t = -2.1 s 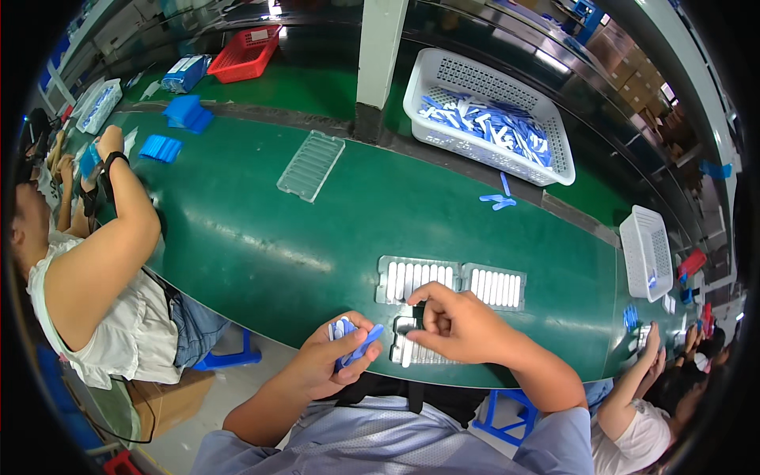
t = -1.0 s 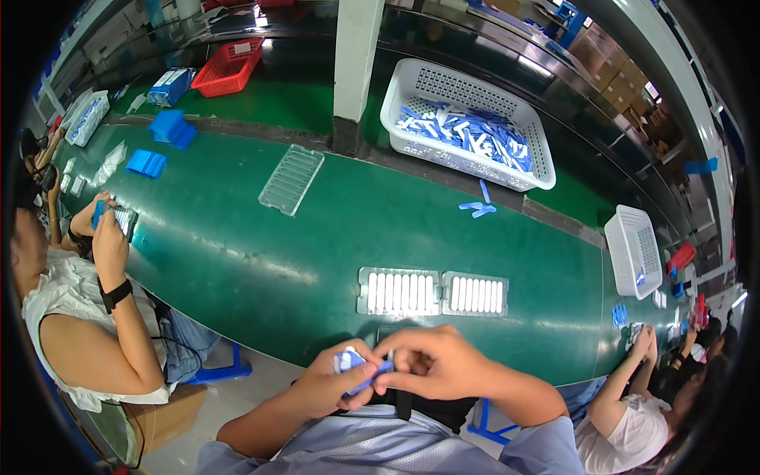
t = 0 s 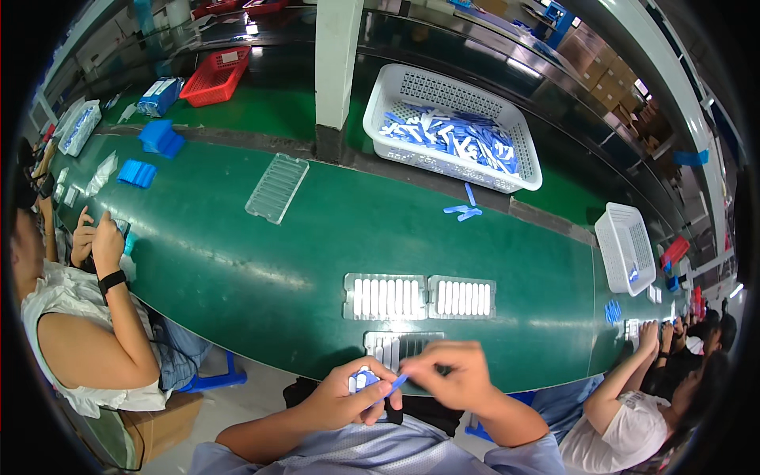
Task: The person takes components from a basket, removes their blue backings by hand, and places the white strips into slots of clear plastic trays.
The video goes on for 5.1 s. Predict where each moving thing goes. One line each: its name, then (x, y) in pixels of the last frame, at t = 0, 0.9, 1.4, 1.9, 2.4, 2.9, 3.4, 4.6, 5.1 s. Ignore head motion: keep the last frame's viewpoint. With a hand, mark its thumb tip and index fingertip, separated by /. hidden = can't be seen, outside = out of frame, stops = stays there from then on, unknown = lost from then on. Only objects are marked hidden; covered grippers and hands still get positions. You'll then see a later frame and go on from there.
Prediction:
bunch of blue and white strips: (366, 380) (367, 383) (360, 390) (329, 365) (348, 368) (357, 371) (308, 338) (283, 328) (292, 319)
white strip with blue back: (398, 382) (400, 388) (444, 331) (416, 350) stops
white strip with blue back: hidden hidden hidden hidden (360, 375) (370, 382) (460, 308) (483, 282) (426, 352)
left hand: (388, 387)/(393, 385) (390, 389)/(398, 386) (359, 392)/(378, 356) (357, 367)/(369, 355) (354, 347)/(379, 345) (375, 365)/(392, 347) (326, 332)/(336, 320) (306, 319)/(302, 322) (315, 319)/(311, 310)
right hand: (413, 365)/(411, 355) (414, 376)/(416, 371) (465, 326)/(464, 334) (418, 374)/(427, 364) (423, 377)/(426, 354) (393, 370)/(387, 362) (469, 324)/(473, 310) (488, 295)/(489, 284) (430, 351)/(433, 349)

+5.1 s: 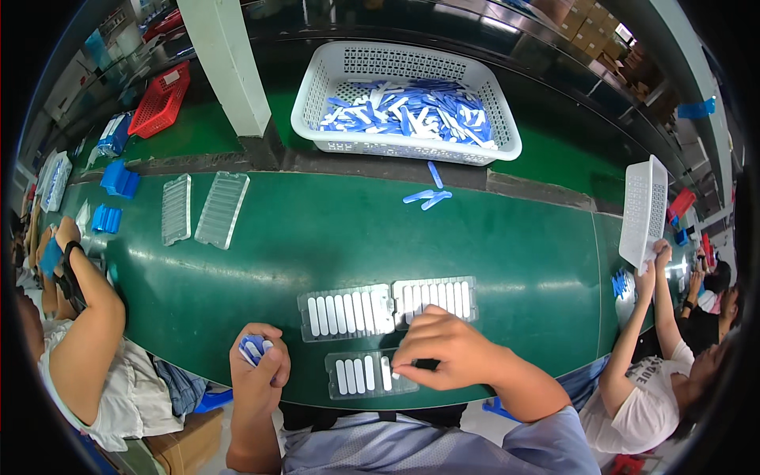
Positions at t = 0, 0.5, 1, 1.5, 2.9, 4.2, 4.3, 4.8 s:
bunch of blue and white strips: (254, 349) (296, 366) (337, 388) (294, 379) (352, 409) (312, 383) (282, 373) (277, 394)
white strip with blue back: (397, 372) (378, 375) stops
white strip with blue back: hidden hidden (366, 389) (446, 298) (397, 373) stops
left hand: (275, 347)/(274, 335) (317, 372)/(322, 343) (369, 395)/(379, 385) (328, 380)/(332, 379) (370, 404)/(376, 376) (341, 394)/(345, 381) (311, 382)/(304, 374) (300, 394)/(304, 408)
right hand: (403, 369)/(406, 366) (385, 378)/(376, 355) (393, 368)/(392, 365) (468, 289)/(465, 302) (405, 376)/(395, 351) (429, 347)/(429, 343) (428, 348)/(426, 342) (426, 348)/(423, 339)

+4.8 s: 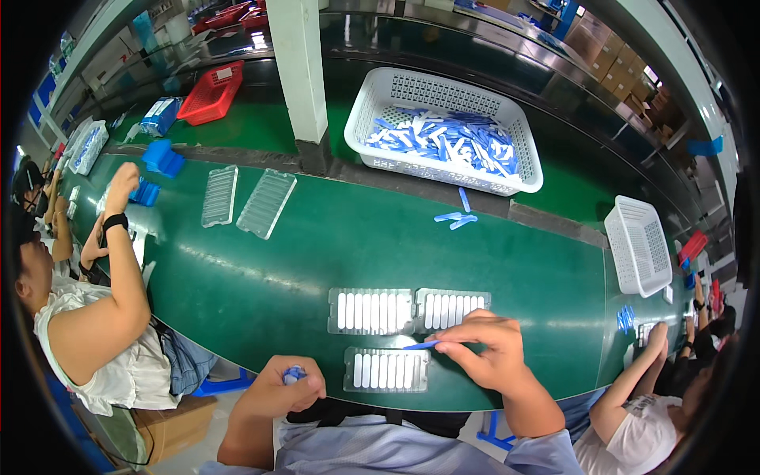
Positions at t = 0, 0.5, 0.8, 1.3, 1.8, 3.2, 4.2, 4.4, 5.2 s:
bunch of blue and white strips: (293, 375) (310, 383) (326, 378) (328, 377) (328, 381) (236, 269) (214, 194) (230, 198) (350, 284)
clear tray with white strips: (387, 370) (387, 370) (387, 370) (387, 369) (387, 373) (269, 276) (200, 246) stops
clear tray with white strips: (370, 311) (370, 311) (370, 311) (370, 311) (370, 311) (357, 285) (254, 263) stops
clear tray with white strips: (452, 309) (452, 309) (452, 309) (452, 309) (452, 309) (428, 300) (303, 280) (309, 277) hidden
clear slotted plastic tray: (266, 203) (266, 203) (266, 203) (266, 203) (266, 203) (266, 203) (266, 203) (275, 206) (455, 256)
clear slotted plastic tray: (220, 196) (220, 196) (220, 196) (220, 196) (220, 196) (220, 196) (227, 195) (245, 199) (416, 276)
white strip with blue back: (422, 346) (446, 341) (447, 336) (419, 369) (416, 375) hidden hidden hidden hidden
left hand: (317, 378)/(316, 393) (349, 401)/(343, 378) (352, 403)/(348, 349) (354, 400)/(349, 350) (353, 401)/(350, 355) (255, 297)/(255, 251) (237, 208)/(210, 204) (257, 213)/(226, 203) (371, 317)/(365, 262)
right hand: (440, 346)/(439, 337) (465, 341)/(464, 344) (470, 333)/(467, 341) (424, 393)/(429, 382) (427, 407)/(432, 377) (427, 320)/(430, 281) (301, 294)/(301, 248) (309, 280)/(316, 230) (452, 284)/(471, 276)

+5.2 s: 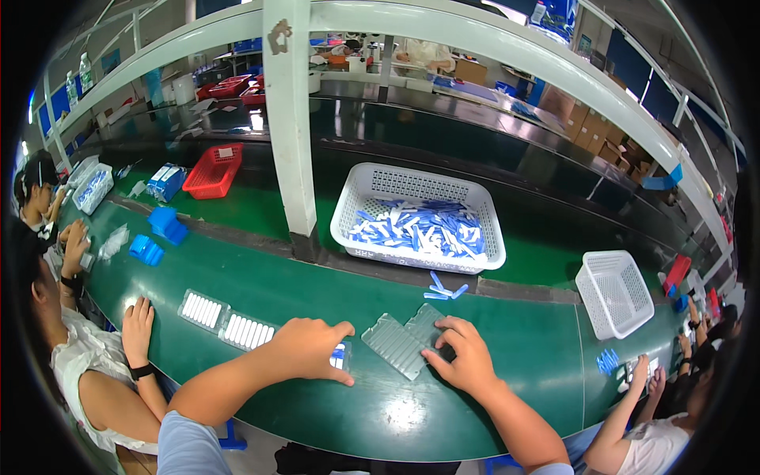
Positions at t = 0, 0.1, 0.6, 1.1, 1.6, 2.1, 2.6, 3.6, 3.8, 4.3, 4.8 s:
bunch of blue and white strips: (337, 354) (337, 359) (351, 359) (373, 351) (382, 375) (330, 413) (342, 415) (404, 423) (415, 424) (406, 427) (393, 363)
clear slotted plastic tray: (429, 329) (429, 330) (442, 337) (458, 361) (448, 375) (471, 369) (475, 362) stops
clear slotted plastic tray: (394, 346) (394, 346) (408, 350) (401, 353) (399, 362) (399, 354) stops
left hand: (356, 381)/(350, 336) (351, 389)/(350, 340) (356, 386)/(374, 338) (384, 377)/(379, 333) (400, 400)/(391, 360) (365, 429)/(369, 414) (374, 419)/(373, 410) (437, 443)/(440, 440) (440, 429)/(440, 422) (429, 418)/(427, 418) (411, 363)/(414, 365)
right hand: (427, 353)/(444, 346) (429, 354)/(442, 344) (450, 354)/(449, 338) (463, 373)/(467, 366) (436, 392)/(433, 355) (416, 387)/(419, 360) (416, 386)/(416, 356) (416, 383)/(425, 357) (413, 375)/(424, 351) (411, 374)/(421, 350) (419, 377)/(425, 352)

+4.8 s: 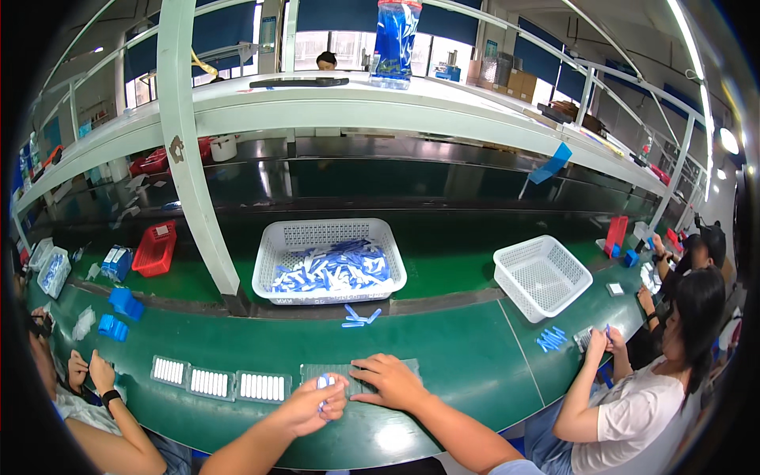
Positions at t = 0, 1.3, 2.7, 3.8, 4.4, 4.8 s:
bunch of blue and white strips: (324, 386) (349, 410) (314, 393) (282, 367) (275, 359) (263, 354)
white strip with blue back: hidden hidden (324, 387) (314, 342) (314, 376) (286, 394)
left hand: (339, 383)/(344, 385) (362, 403)/(368, 403) (326, 397)/(342, 385) (296, 367)/(302, 367) (284, 354)/(289, 355) (271, 350)/(275, 347)
right hand: (357, 395)/(356, 373) (336, 424)/(329, 391) (328, 394)/(328, 382) (325, 347)/(323, 342) (315, 400)/(317, 382) (288, 401)/(294, 394)

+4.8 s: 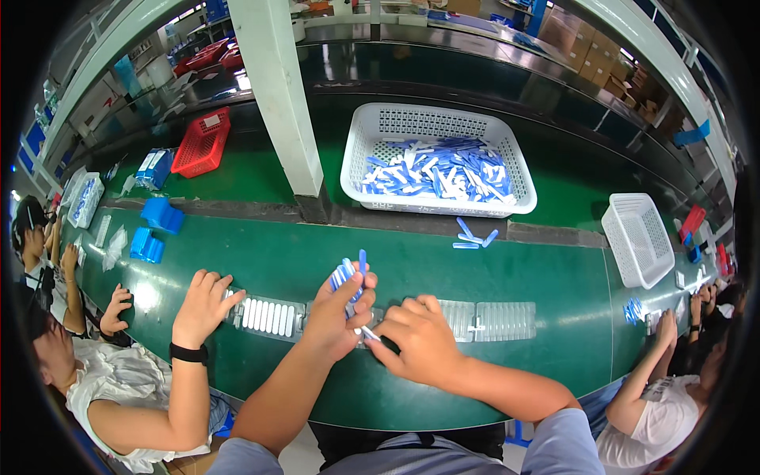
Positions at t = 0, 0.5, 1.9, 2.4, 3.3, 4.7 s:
bunch of blue and white strips: (348, 280) (359, 301) hidden (393, 317) (386, 312) (412, 338)
white strip with blue back: (372, 335) hidden (396, 369) (396, 369) (396, 369) hidden
white strip with blue back: hidden hidden hidden (421, 314) (429, 311) (442, 307)
left hand: (361, 275)/(365, 271) (372, 289)/(374, 287) unknown
right hand: (374, 345)/(382, 336) (387, 333)/(396, 334) (438, 318)/(439, 318) (428, 318)/(431, 304) (423, 315)/(421, 289) (444, 331)/(445, 324)

